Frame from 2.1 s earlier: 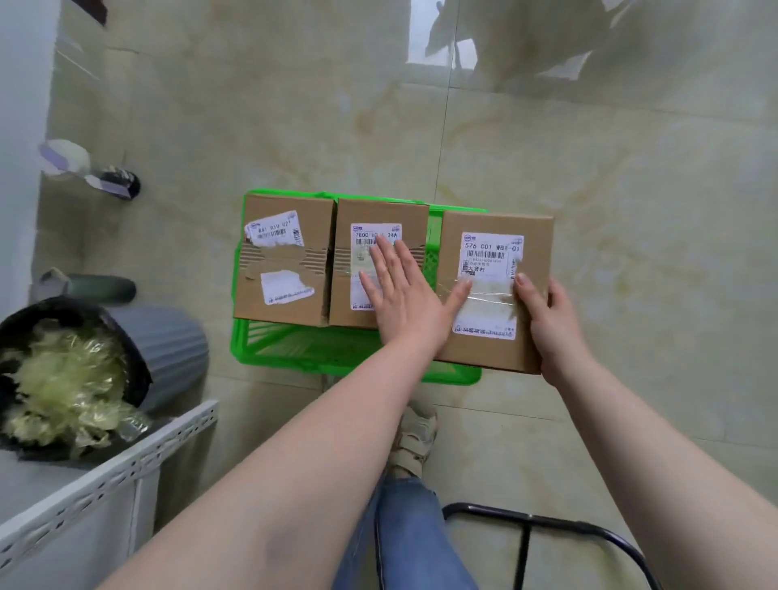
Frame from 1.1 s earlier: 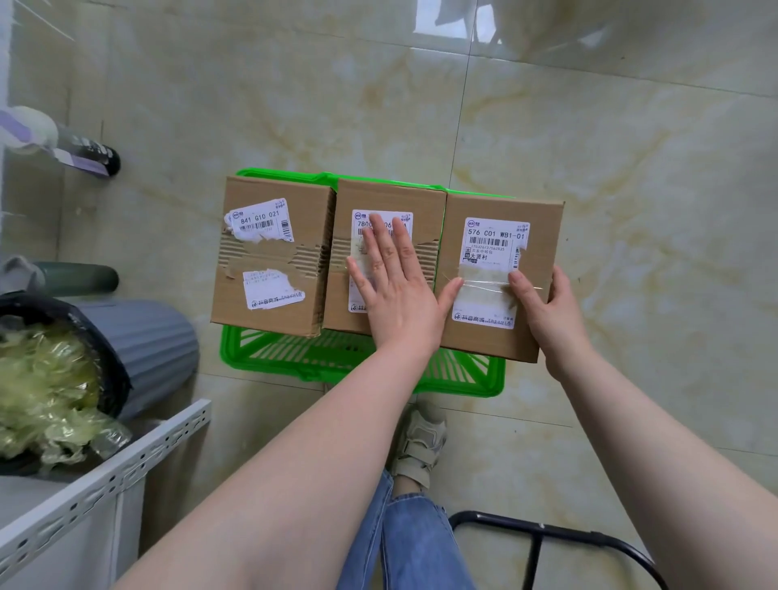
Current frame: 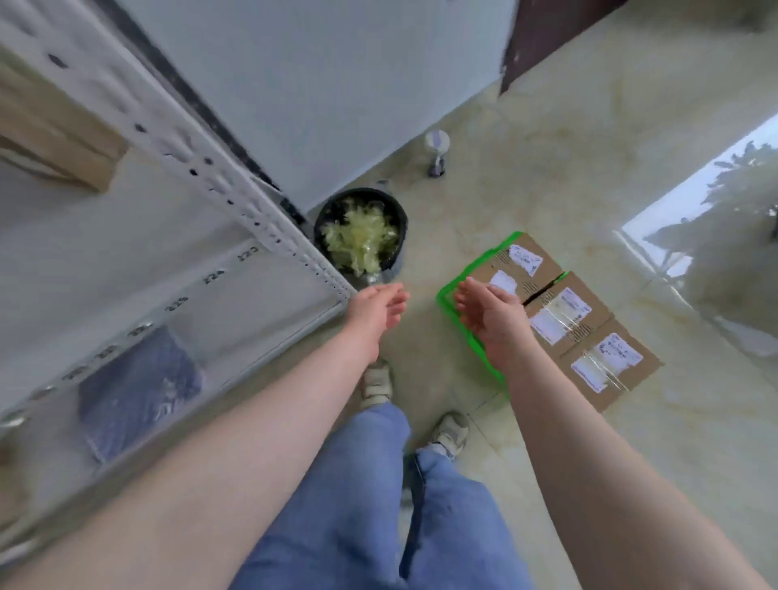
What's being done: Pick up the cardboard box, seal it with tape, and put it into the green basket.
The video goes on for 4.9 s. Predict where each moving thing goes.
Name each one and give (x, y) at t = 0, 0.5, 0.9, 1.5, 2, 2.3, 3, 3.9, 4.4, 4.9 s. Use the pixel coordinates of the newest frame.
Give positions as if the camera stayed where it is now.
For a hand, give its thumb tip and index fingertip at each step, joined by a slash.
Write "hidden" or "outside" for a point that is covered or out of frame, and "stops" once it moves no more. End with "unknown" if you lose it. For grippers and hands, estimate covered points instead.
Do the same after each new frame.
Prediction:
left hand: (396, 288)/(402, 289) outside outside outside outside outside outside outside outside outside
right hand: (461, 283)/(457, 290) (28, 267)/(47, 274) outside outside outside outside outside outside outside outside

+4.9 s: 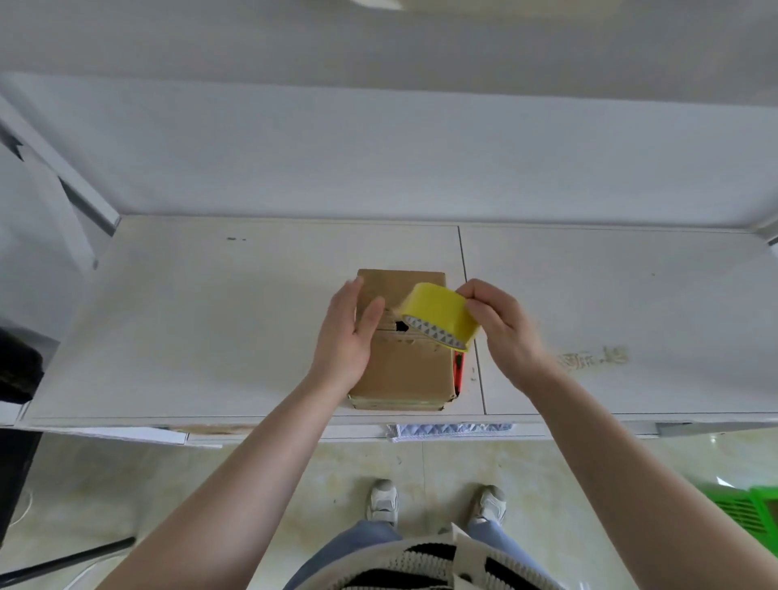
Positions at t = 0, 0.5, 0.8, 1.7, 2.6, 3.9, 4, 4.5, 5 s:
yellow tape roll: (439, 316) (432, 321) (438, 324) (458, 329) (474, 323) (475, 277) (476, 274) (464, 310) (452, 313)
left hand: (381, 297)/(361, 276) (411, 312)/(397, 306) (402, 315)/(396, 314) (407, 328)/(395, 304) (409, 317)/(420, 296) (442, 308)/(441, 290) (440, 301)/(435, 290) (447, 278)/(430, 309) (419, 298)/(408, 306)
right hand: (471, 305)/(461, 318) (427, 323)/(435, 327) (432, 331)/(437, 334) (432, 302)/(451, 320) (437, 302)/(467, 314) (464, 283)/(474, 290) (465, 282)/(476, 286) (440, 298)/(465, 308) (431, 300)/(456, 310)

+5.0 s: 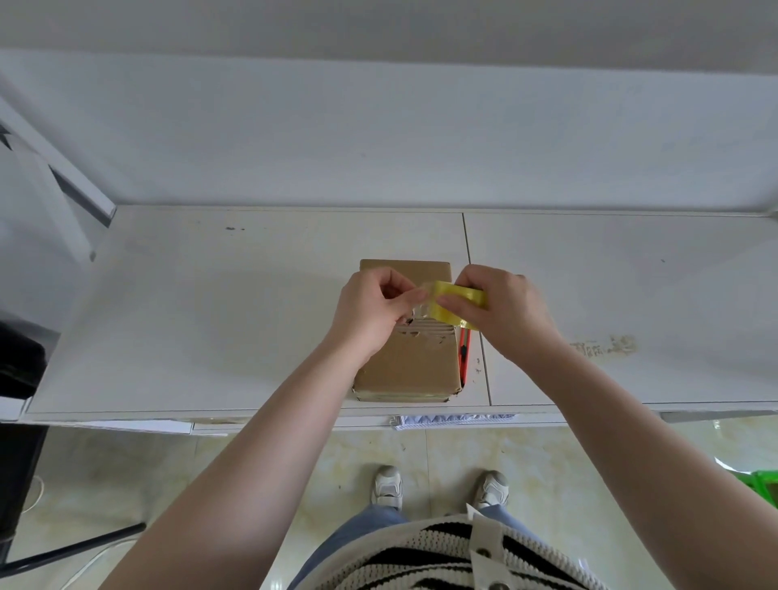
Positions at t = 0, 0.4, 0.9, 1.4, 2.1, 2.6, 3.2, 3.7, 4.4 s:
yellow tape roll: (459, 305) (481, 316) (467, 315) (465, 314) (462, 314) (496, 332) (484, 339) stops
left hand: (425, 290)/(414, 298) (354, 285)/(347, 300) (353, 308)/(348, 321) (351, 309)/(351, 324) (362, 304)/(356, 325) (364, 306)/(360, 328) (360, 310)/(353, 336) (407, 278)/(383, 234) (444, 307)/(414, 261)
right hand: (437, 293)/(463, 302) (450, 281)/(481, 298) (424, 288)/(461, 298) (420, 288)/(453, 300) (417, 283)/(451, 299) (450, 313)/(489, 324) (442, 319)/(471, 329) (442, 318)/(475, 328) (469, 319)/(489, 337)

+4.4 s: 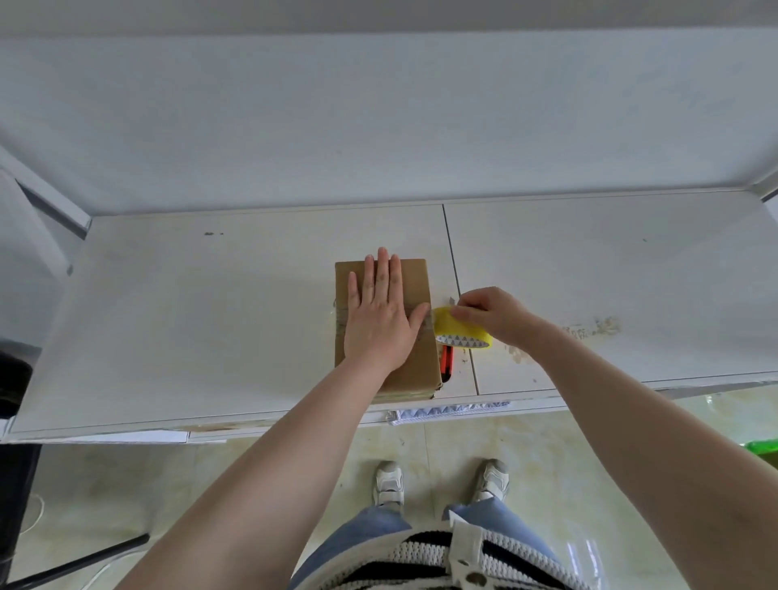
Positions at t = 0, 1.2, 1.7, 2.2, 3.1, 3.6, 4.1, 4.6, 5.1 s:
cardboard box with torn white label: (387, 328) (340, 327) (333, 329) stops
yellow tape roll: (462, 327) (435, 324) (420, 327) (420, 327) (420, 327) (420, 327) (422, 330) (424, 348) (423, 357)
red utility knife: (447, 359) (447, 359) (447, 359) (473, 289) (414, 353) (488, 336) (498, 376) stops
left hand: (423, 299)/(391, 255) (392, 304)/(357, 255) stops
right hand: (450, 310)/(470, 326) (412, 304)/(435, 319) (455, 319)/(470, 323) (472, 275)/(468, 283) (402, 318)/(414, 339) (493, 306)/(489, 320) (399, 316)/(392, 314) (402, 317)/(401, 320) (396, 317)/(404, 323)

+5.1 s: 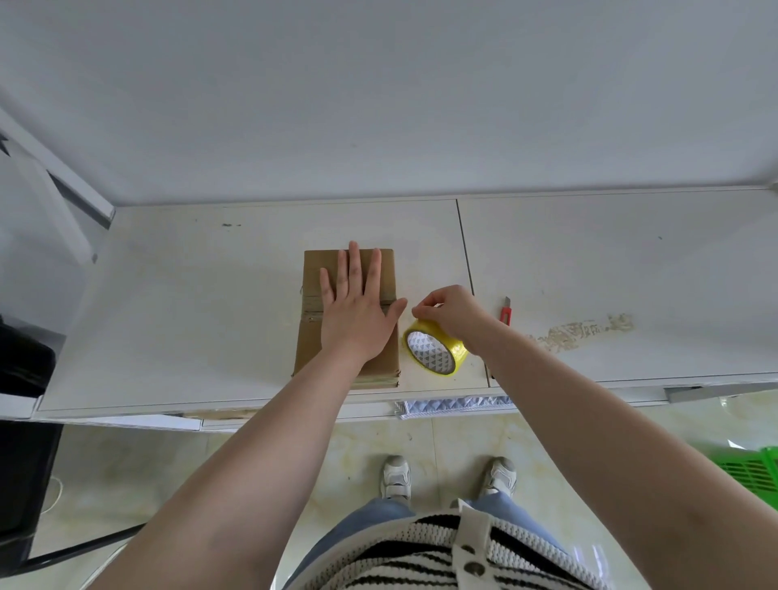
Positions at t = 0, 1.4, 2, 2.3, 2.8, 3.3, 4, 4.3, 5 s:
yellow tape roll: (435, 347) (461, 308) (462, 323) (464, 315) (467, 311) (472, 294) (471, 316) (470, 321) (462, 319)
left hand: (402, 295)/(371, 248) (453, 286)/(442, 294) (454, 286)/(447, 261) (459, 284)/(463, 280) (456, 281)/(453, 289) (447, 265)/(445, 269) (430, 304)/(445, 298) (452, 297)/(451, 282) (370, 291)/(321, 259)
right hand: (409, 308)/(417, 314) (456, 296)/(455, 275) (465, 299)/(464, 294) (467, 295)/(468, 287) (468, 288)/(463, 280) (488, 287)/(476, 290) (488, 312)/(486, 303) (489, 325)/(491, 310) (383, 309)/(376, 304)

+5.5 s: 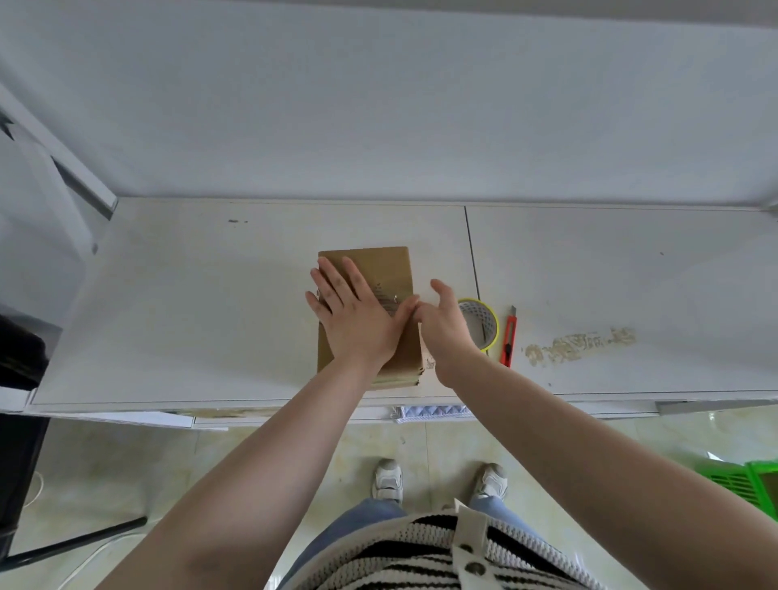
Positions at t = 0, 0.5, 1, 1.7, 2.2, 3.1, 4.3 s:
cardboard box with torn white label: (367, 316) (392, 307) stops
yellow tape roll: (474, 327) (474, 327) (469, 328) (471, 278) (457, 283) (413, 284) (469, 310)
left hand: (414, 293)/(340, 261) (374, 278)/(373, 279) (376, 281)/(366, 273) (452, 258)/(443, 230) (417, 273)/(408, 263) (349, 298)/(345, 300) (357, 283)/(358, 312)
right hand: (424, 308)/(433, 276) (419, 297)/(439, 269) (457, 330)/(460, 326) (491, 303)/(482, 292) (463, 273)/(469, 279) (373, 261)/(399, 254) (428, 287)/(468, 301)

